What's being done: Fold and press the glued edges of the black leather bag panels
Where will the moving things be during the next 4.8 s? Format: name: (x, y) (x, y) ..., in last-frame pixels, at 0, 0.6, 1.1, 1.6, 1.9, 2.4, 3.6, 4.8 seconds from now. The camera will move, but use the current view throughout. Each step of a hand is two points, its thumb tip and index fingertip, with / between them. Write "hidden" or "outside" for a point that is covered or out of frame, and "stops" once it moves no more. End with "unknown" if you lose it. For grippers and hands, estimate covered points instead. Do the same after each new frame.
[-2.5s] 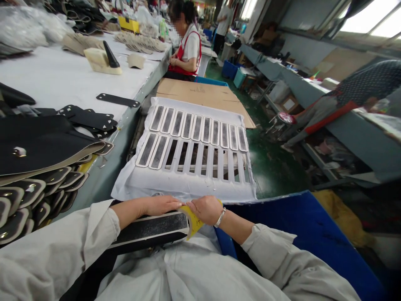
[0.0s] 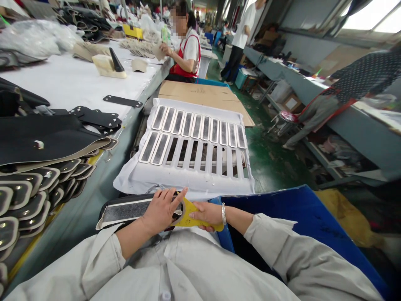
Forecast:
yellow plastic scraper: (195, 216) (192, 218) (188, 218) (203, 188) (205, 180) (196, 171) hidden (99, 243)
black leather bag body: (135, 212) (135, 211) (133, 210) (135, 214) (137, 210) (147, 203) (148, 205) (127, 208)
left hand: (173, 211)/(186, 189) (174, 225)/(184, 195) (175, 220)/(179, 187) (173, 214)/(173, 190) (174, 215)/(179, 192) (170, 206)/(180, 193) (116, 218)/(115, 198) (56, 222)/(101, 197)
right hand: (188, 215)/(190, 217) (185, 215)/(185, 221) (183, 215)/(184, 221) (193, 182)/(196, 189) (196, 173)/(195, 183) (188, 166)/(185, 175) unknown

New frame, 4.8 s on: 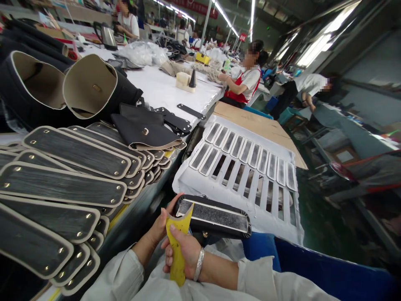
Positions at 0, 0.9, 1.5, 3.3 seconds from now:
yellow plastic scraper: (178, 240) (183, 240) (211, 233) (212, 189)
left hand: (161, 206)/(182, 194) (178, 202)/(185, 198) (170, 208)/(179, 201) (184, 213)/(182, 203)
right hand: (174, 222)/(163, 245) (181, 220)/(170, 239) (202, 221)/(196, 229) (205, 179)/(198, 188)

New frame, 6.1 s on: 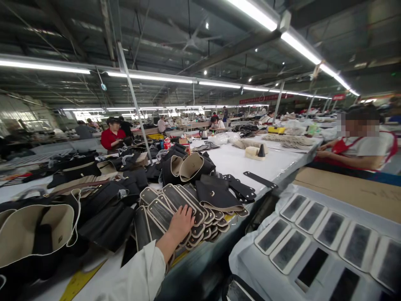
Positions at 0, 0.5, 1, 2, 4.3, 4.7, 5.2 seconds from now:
black leather bag body: (243, 292) (243, 292) (243, 292) outside outside outside outside
black oblong studded base panel: (180, 203) (211, 247) outside outside outside outside outside

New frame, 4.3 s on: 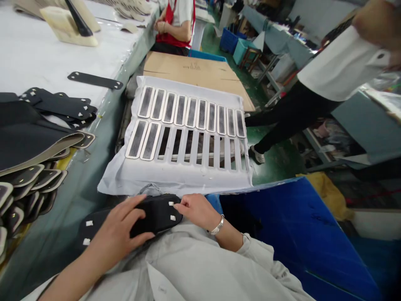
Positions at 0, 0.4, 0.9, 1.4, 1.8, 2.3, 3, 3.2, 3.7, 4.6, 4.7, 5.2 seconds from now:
black leather bag body: (141, 199) (125, 205) (123, 205) (125, 199) hidden hidden hidden hidden hidden hidden hidden (135, 237)
black oblong studded base panel: (132, 221) (131, 222) (129, 223) (128, 219) (125, 219) (123, 223) (119, 221) (119, 222) (117, 221) (126, 226) (127, 226) (117, 222)
left hand: (145, 231)/(140, 219) (162, 226)/(158, 220) (164, 225)/(162, 217) (66, 233)/(68, 244) (69, 229)/(71, 240) (71, 232)/(67, 243) (74, 230)/(65, 241) (72, 230)/(62, 241) (69, 231)/(67, 229) (86, 231)/(95, 213) (85, 231)/(95, 213) (81, 227)/(94, 209)
right hand: (175, 205)/(183, 212) (176, 205)/(182, 211) (175, 206)/(182, 211) (114, 249)/(105, 212) (97, 249)/(97, 210) (100, 245)/(96, 213) (102, 243)/(96, 212) (101, 242)/(96, 212) (94, 249)/(92, 211) (98, 249)/(99, 214) (98, 249)/(98, 212) (137, 234)/(132, 211)

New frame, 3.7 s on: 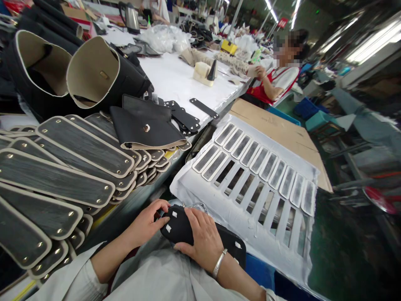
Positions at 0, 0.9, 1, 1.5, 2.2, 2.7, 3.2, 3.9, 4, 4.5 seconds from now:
black leather bag body: hidden hidden hidden (195, 258) hidden hidden (211, 267) (205, 258) (205, 257) (214, 223)
black oblong studded base panel: (202, 236) (204, 245) (204, 245) (199, 236) (205, 242) (208, 244) (214, 246) (205, 239) (205, 239) (210, 240)
left hand: (167, 217)/(167, 214) (177, 226)/(184, 213) (177, 225)/(183, 213) (177, 220)/(181, 208) (227, 267)/(238, 240) (235, 273)/(239, 245) (187, 254)/(203, 222) (193, 251)/(203, 225) (194, 251)/(204, 225) (203, 255)/(212, 224)
right hand: (176, 247)/(185, 211) (176, 248)/(185, 216) (176, 249)/(186, 214) (213, 261)/(213, 234) (248, 259)/(252, 268) (246, 256)/(251, 268) (229, 279)/(235, 240) (206, 252)/(217, 235) (207, 248)/(216, 235) (221, 251)/(222, 233)

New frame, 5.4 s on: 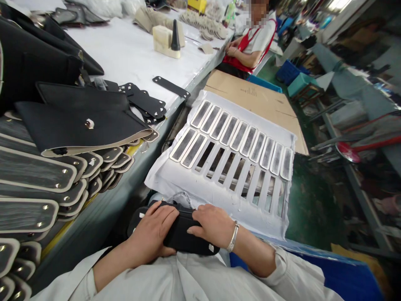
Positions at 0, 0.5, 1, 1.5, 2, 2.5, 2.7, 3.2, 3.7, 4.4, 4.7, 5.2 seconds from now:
black leather bag body: (182, 210) (180, 208) (183, 213) (188, 211) (190, 213) (178, 216) (181, 221) (179, 261) (175, 256) (170, 250) (168, 249) (164, 243)
black oblong studded base panel: (175, 230) (178, 229) (175, 230) (176, 231) (177, 232) (178, 233) (178, 239) (179, 239) (175, 235) (171, 234) (169, 236) (164, 233)
left hand: (172, 244)/(179, 215) (161, 243)/(170, 213) (182, 246)/(192, 218) (185, 242)/(200, 220) (188, 242)/(202, 222) (200, 248)/(216, 232) (202, 256)/(215, 252) (178, 261)/(193, 241) (153, 245)/(156, 230) (144, 225)/(141, 206) (132, 228)/(140, 208) (133, 217)/(138, 209)
right hand: (188, 231)/(196, 224) (191, 223)/(199, 225) (194, 225)/(204, 223) (220, 238)/(227, 249) (220, 239)/(226, 248) (218, 242)/(224, 254) (218, 241)/(223, 254) (220, 243)/(225, 235) (186, 249)/(186, 217) (158, 224)/(173, 215) (145, 219)/(158, 211) (144, 214)/(153, 213)

